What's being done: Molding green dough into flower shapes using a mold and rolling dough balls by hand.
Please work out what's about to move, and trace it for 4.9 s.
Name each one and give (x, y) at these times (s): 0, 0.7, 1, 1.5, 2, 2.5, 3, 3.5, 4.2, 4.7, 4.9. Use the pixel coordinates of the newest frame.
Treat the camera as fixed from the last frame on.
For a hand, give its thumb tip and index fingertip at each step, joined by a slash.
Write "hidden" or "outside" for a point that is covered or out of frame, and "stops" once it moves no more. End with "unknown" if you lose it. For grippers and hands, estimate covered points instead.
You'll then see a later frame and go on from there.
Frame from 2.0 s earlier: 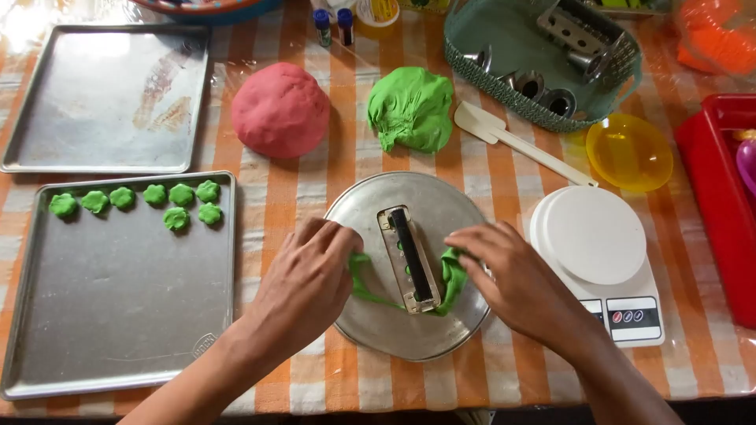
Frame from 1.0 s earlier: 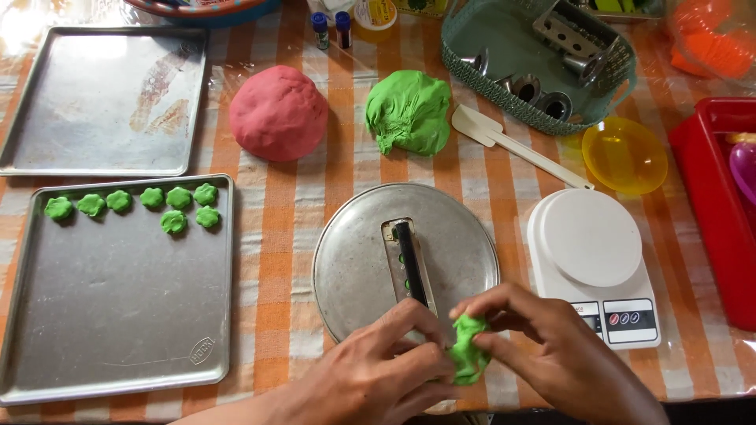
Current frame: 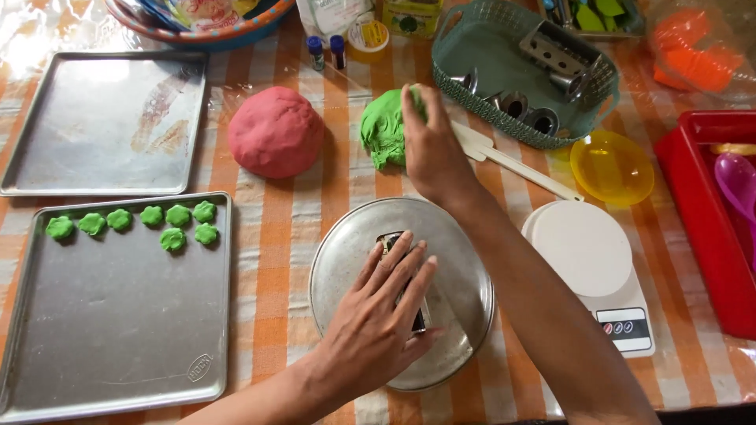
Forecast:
metal flower mold with black handle: (405, 283) (400, 283) (400, 283) (385, 278) (397, 280) (400, 277) (402, 274) (405, 277) (414, 275) stops
left hand: (445, 326)/(434, 263) (369, 304)/(362, 252) (379, 320)/(366, 265) (376, 322)/(385, 263) (412, 303)/(398, 247) (409, 305)/(398, 248) (417, 328)/(394, 250) (418, 340)/(410, 221) (407, 337)/(404, 226) (405, 330)/(394, 223) (409, 330)/(394, 218)
right hand: (410, 126)/(407, 85) (379, 272)/(405, 227) (389, 262)/(406, 227) (385, 253)/(400, 209) (417, 253)/(413, 229) (428, 254)/(415, 241) (421, 263)/(404, 241) (419, 262)/(401, 246) (440, 258)/(420, 242) stops

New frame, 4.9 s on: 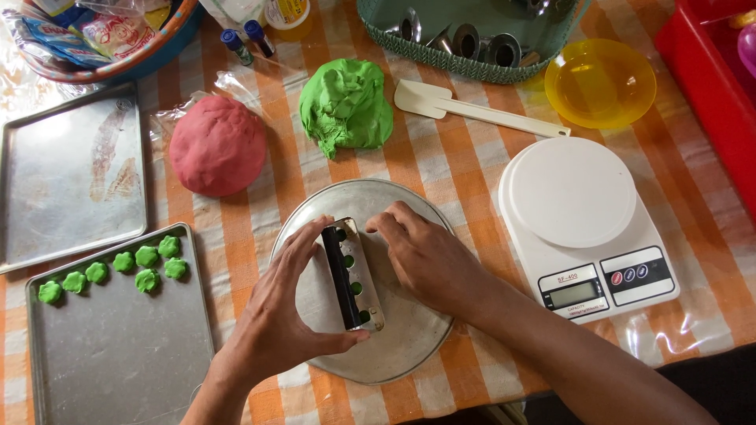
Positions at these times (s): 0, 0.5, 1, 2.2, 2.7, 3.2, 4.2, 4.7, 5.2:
metal flower mold with black handle: (352, 276) (348, 276) (345, 278) (353, 290) (354, 298) stops
green dough flower: (356, 288) (352, 288) (349, 290) (356, 302) (356, 308) stops
green dough flower: (364, 316) (359, 318) (356, 319) (361, 333) (362, 339) stops
left hand: (367, 336)/(324, 220) (360, 334)/(316, 217) (357, 338)/(316, 222) (363, 355)/(330, 235) (362, 363)/(324, 239) (367, 365)/(338, 240) (368, 362)/(336, 242) (367, 367)/(332, 244) (368, 369)/(334, 248)
right hand: (396, 245)/(371, 231) (396, 245)/(369, 231) (394, 244)/(370, 226) (380, 275)/(369, 276) (374, 276)/(361, 277) (374, 288)/(389, 287) (369, 286)/(397, 288) (370, 282)/(382, 287) (368, 275)/(375, 275)

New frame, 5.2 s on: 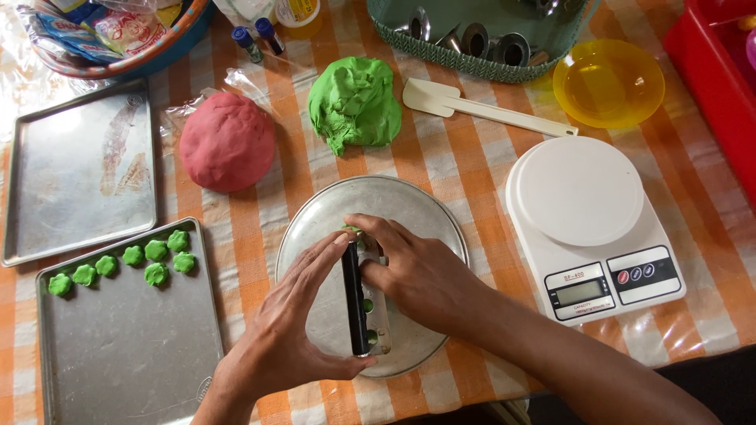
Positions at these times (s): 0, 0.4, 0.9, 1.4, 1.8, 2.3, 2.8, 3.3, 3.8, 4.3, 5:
metal flower mold with black handle: (365, 295) (361, 296) (361, 299) (363, 300) (368, 301) (364, 297) (367, 298) (356, 295) (360, 314) (364, 319) (364, 331)
green dough flower: (367, 306) (364, 306) (365, 309) (367, 310) (371, 312) (367, 308) (368, 310) (363, 307) (362, 322) stops
green dough flower: (372, 338) (369, 337) (370, 339) (372, 341) (375, 344) (371, 340) (373, 342) (369, 339) (369, 352) stops
left hand: (376, 362)/(344, 242) (373, 361)/(341, 240) (377, 362)/(343, 245) (378, 364)/(346, 242) (379, 368)/(347, 242) (375, 361)/(343, 238) (373, 365)/(343, 238) (362, 365)/(329, 240) (376, 375)/(345, 255) (384, 382)/(352, 248) (388, 398)/(358, 261)
right hand: (376, 270)/(384, 271) (374, 281)/(395, 286) (364, 283)/(398, 291) (384, 281)/(403, 294) (379, 279)/(396, 293) (368, 291)/(400, 294) (368, 288)/(396, 285) (378, 285)/(368, 270) (358, 289)/(374, 284) (366, 286)/(332, 226) (355, 313)/(395, 304)

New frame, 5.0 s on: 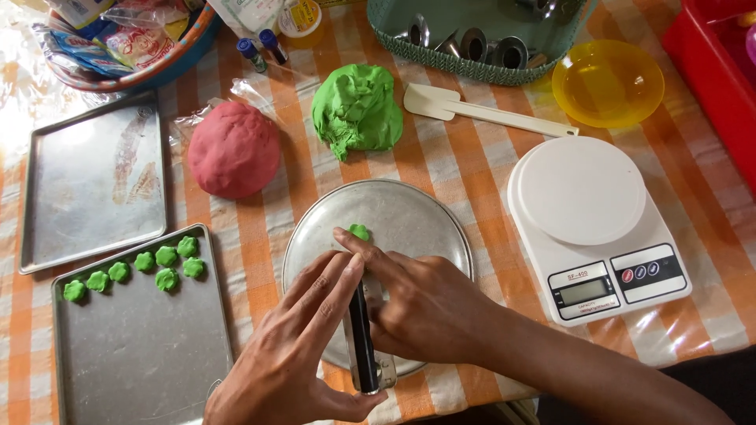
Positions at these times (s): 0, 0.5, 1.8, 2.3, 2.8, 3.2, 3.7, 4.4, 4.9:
metal flower mold with black handle: (367, 329) (357, 312) (359, 303) (358, 305) (362, 311) (363, 304) (361, 310) (350, 307) (355, 312)
left hand: (392, 394)/(360, 260) (377, 381)/(337, 250) (382, 359)/(345, 245) (381, 362)/(345, 252) (383, 365)/(347, 254) (384, 362)/(352, 251) (382, 368)/(351, 252) (364, 366)/(329, 248) (386, 366)/(347, 255)
right hand: (359, 312)/(398, 303) (365, 301)/(371, 294) (372, 316)/(378, 310) (370, 316)/(378, 309) (374, 318)/(388, 316) (381, 311)/(393, 314) (375, 313)/(398, 317) (364, 315)/(380, 317) (370, 311)/(395, 319)

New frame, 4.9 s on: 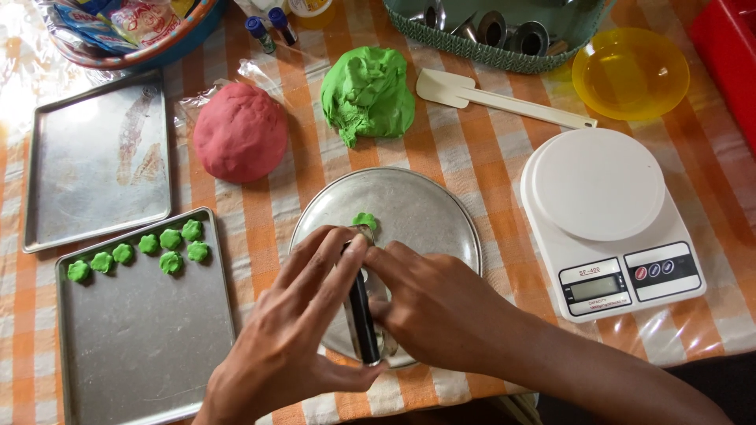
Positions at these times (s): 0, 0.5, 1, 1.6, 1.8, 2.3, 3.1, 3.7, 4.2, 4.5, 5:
metal flower mold with black handle: (365, 301) (375, 305) (372, 320) (374, 328) (368, 312) (356, 281) (402, 257) (401, 248) (397, 246) (400, 276) (398, 288)
left hand: (395, 356)/(360, 243) (388, 375)/(371, 233) (399, 382)/(371, 246) (392, 401)/(381, 252) (387, 378)/(364, 241) (375, 343)/(331, 234) (416, 318)/(402, 203) (416, 302)/(397, 181) (411, 302)/(387, 179) (409, 341)/(403, 210) (409, 349)/(405, 199)
right hand: (379, 301)/(404, 310) (386, 310)/(399, 310) (381, 319)/(374, 286) (385, 327)/(402, 342) (378, 318)/(388, 323) (394, 308)/(366, 309) (429, 303)/(432, 306) (428, 293)/(417, 286) (429, 297)/(420, 289) (415, 334)/(430, 319) (402, 354)/(416, 320)

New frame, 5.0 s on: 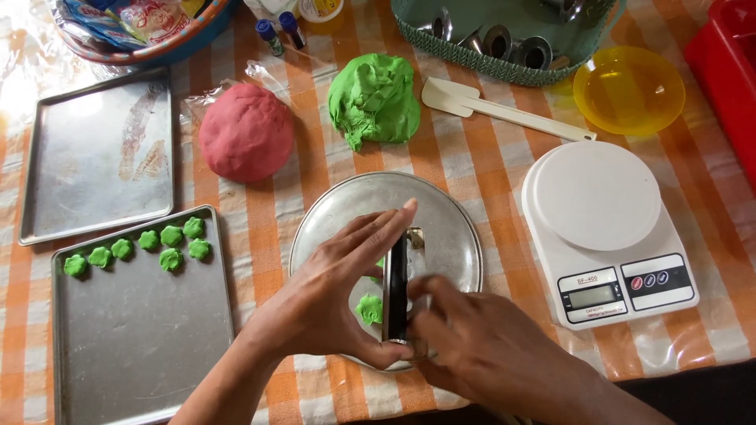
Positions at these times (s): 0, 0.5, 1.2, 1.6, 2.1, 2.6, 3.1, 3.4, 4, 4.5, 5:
metal flower mold with black handle: (403, 292) (394, 261) (390, 259) (371, 253) (341, 265) (382, 264) (383, 245) outside outside (469, 17) (469, 17)
left hand: (413, 352)/(414, 204) (402, 326)/(378, 196) (400, 327)/(375, 203) (387, 326)/(346, 192) (365, 338)/(319, 206) (417, 326)/(387, 230) (404, 340)/(337, 228) (370, 282)/(355, 238) (340, 261)/(338, 248) (340, 263)/(337, 237) (346, 261)/(343, 237)
right hand: (403, 358)/(417, 324) (417, 317)/(410, 269) (410, 312)/(412, 282) (416, 291)/(410, 277) (421, 293)/(408, 280) (367, 298)/(387, 237) (391, 274)/(396, 221) outside outside (365, 240)/(353, 213) (358, 237)/(349, 220)

